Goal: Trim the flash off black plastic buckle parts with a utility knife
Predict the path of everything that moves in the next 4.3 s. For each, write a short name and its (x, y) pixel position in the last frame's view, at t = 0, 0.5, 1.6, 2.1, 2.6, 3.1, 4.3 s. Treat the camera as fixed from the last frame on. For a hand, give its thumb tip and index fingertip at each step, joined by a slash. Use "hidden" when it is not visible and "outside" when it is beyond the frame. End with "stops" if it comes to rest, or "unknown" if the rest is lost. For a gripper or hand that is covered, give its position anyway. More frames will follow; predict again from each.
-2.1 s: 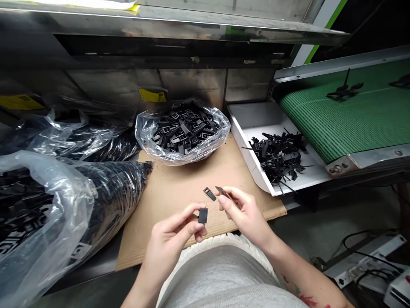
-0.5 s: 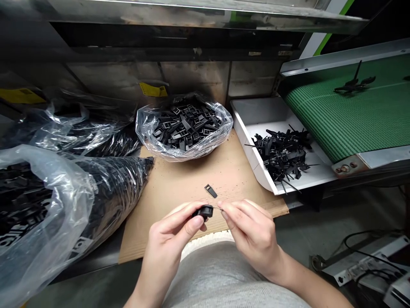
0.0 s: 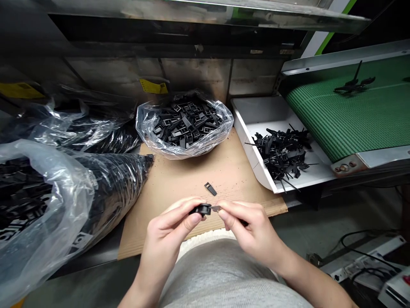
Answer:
utility knife: (233, 217) (233, 220) (240, 215) (235, 219) (227, 216) (233, 218) (234, 198)
curved black plastic buckle: (202, 210) (201, 214) (211, 215) (210, 223) (203, 208) hidden hidden
flat black slotted buckle piece: (211, 189) (211, 189) (211, 189) (211, 189) (211, 189) (211, 189) (206, 215)
left hand: (200, 215)/(204, 205) (199, 216)/(207, 210) (198, 222)/(219, 212) (204, 227)/(218, 220) (205, 216)/(213, 207) (170, 197)/(176, 200) (205, 222)/(212, 213)
right hand: (222, 214)/(214, 223) (220, 220)/(220, 237) (227, 213)/(228, 231) (227, 222)/(222, 232) (216, 198)/(212, 198) (219, 199)/(218, 199) (223, 200)/(216, 199)

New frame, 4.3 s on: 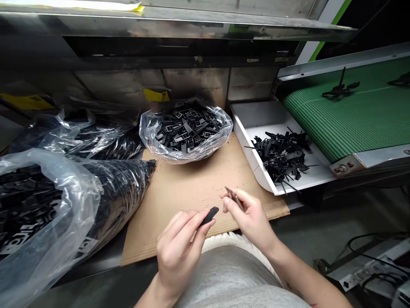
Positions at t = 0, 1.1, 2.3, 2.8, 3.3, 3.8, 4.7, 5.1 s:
utility knife: (236, 200) (243, 220) (230, 214) (233, 214) (235, 211) (236, 212) (237, 218) (238, 219)
flat black slotted buckle piece: (209, 216) (207, 213) (205, 214) (197, 205) (200, 206) (205, 207) (203, 214) (203, 217)
left hand: (208, 223)/(214, 215) (204, 221)/(212, 211) (199, 208)/(203, 194) (201, 203)/(206, 195) (198, 210)/(205, 204) (203, 209)/(208, 213) (200, 206)/(204, 223) (200, 208)/(205, 225)
right hand: (225, 202)/(218, 201) (222, 215)/(216, 212) (214, 214)/(213, 217) (217, 217)/(210, 202) (216, 208)/(212, 214) (216, 212)/(211, 216) (220, 219)/(214, 226) (219, 221)/(214, 228)

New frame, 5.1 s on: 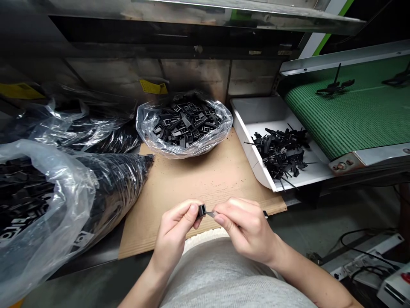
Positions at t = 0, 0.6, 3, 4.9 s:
utility knife: (236, 215) (234, 217) hidden (244, 201)
black plastic molding sprue: (334, 87) (334, 87) (215, 139) hidden
left hand: (197, 204)/(203, 221) (202, 209)/(208, 224) (169, 211)/(173, 205) (201, 214)/(200, 201)
right hand: (217, 217)/(212, 224) (222, 212)/(218, 224) (236, 118)/(235, 124) (239, 201)/(230, 200)

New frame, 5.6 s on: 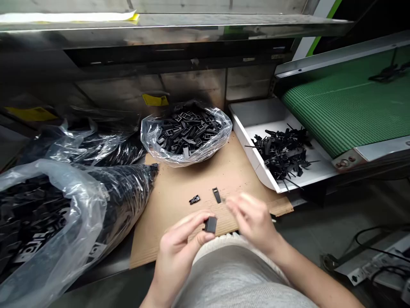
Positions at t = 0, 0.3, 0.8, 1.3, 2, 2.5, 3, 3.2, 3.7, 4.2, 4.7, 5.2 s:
utility knife: (247, 211) (240, 220) (238, 224) (241, 206) (245, 222) (239, 228) (247, 222) (245, 226) (241, 229) (241, 229) (242, 231) (240, 223)
curved black plastic buckle: (210, 225) (215, 221) (213, 221) (210, 216) (208, 217) (210, 222) (212, 222) (216, 223) (220, 234) (214, 217) (217, 221) (218, 223)
left hand: (210, 227)/(212, 216) (213, 228)/(219, 215) (212, 226)/(215, 213) (210, 219)/(215, 214) (212, 223)/(214, 214) (210, 227)/(217, 219) (205, 228)/(214, 215) (206, 228)/(218, 219) (210, 233)/(222, 224) (217, 224)/(214, 213) (220, 230)/(218, 218) (221, 231)/(219, 219)
right hand: (234, 206)/(226, 209) (236, 214)/(232, 228) (222, 224)/(226, 244) (229, 204)/(226, 212) (225, 220)/(215, 219) (222, 227)/(229, 249) (232, 218)/(232, 235) (231, 222)/(231, 240) (231, 238)/(232, 253) (234, 228)/(221, 219) (231, 228)/(220, 234) (225, 223)/(221, 219)

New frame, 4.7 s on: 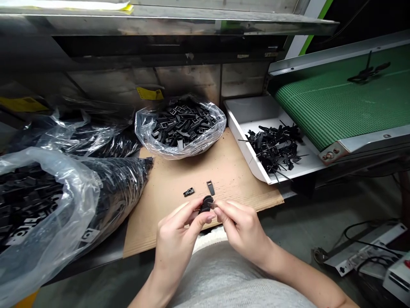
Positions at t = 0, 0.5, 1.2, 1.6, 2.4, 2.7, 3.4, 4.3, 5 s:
utility knife: (229, 214) (227, 206) (238, 223) (234, 220) (229, 221) (240, 200) (236, 223) (235, 209) (237, 210)
curved black plastic buckle: (188, 192) (188, 192) (188, 192) (188, 192) (199, 209) (200, 213) (201, 202) (200, 201) (200, 208)
right hand: (219, 211)/(209, 217) (213, 205)/(210, 203) (227, 202)/(223, 204) (223, 205)/(218, 205) (217, 219)/(210, 218) (232, 199)/(222, 194) (213, 218)/(212, 234) (221, 208)/(212, 204) (219, 211)/(209, 206)

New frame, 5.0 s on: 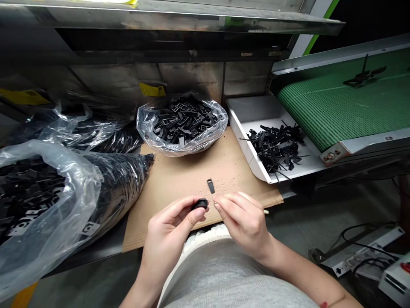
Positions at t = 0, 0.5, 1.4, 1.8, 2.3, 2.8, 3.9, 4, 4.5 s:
utility knife: (237, 207) (236, 208) (235, 217) (229, 236) (238, 211) (234, 210) (238, 215) (241, 212) (235, 205)
curved black plastic buckle: (201, 204) (200, 205) (205, 213) (207, 212) (213, 213) (212, 214) hidden hidden hidden
flat black slotted buckle piece: (211, 186) (211, 186) (211, 186) (211, 186) (211, 186) (211, 186) (211, 186) (211, 186) (211, 207)
left hand: (203, 211)/(203, 202) (203, 211)/(201, 202) (201, 218)/(211, 209) (202, 218)/(213, 210) (201, 218)/(214, 208) (203, 218)/(216, 211) (183, 185)/(184, 189) (204, 183)/(200, 185) (213, 208)/(213, 200)
right hand: (219, 208)/(210, 203) (218, 208)/(209, 205) (220, 215)/(218, 229) (219, 232)/(219, 248) (225, 209)/(228, 228) (223, 210)/(225, 223) (232, 193)/(231, 192) (236, 189)/(234, 188) (216, 196)/(215, 196)

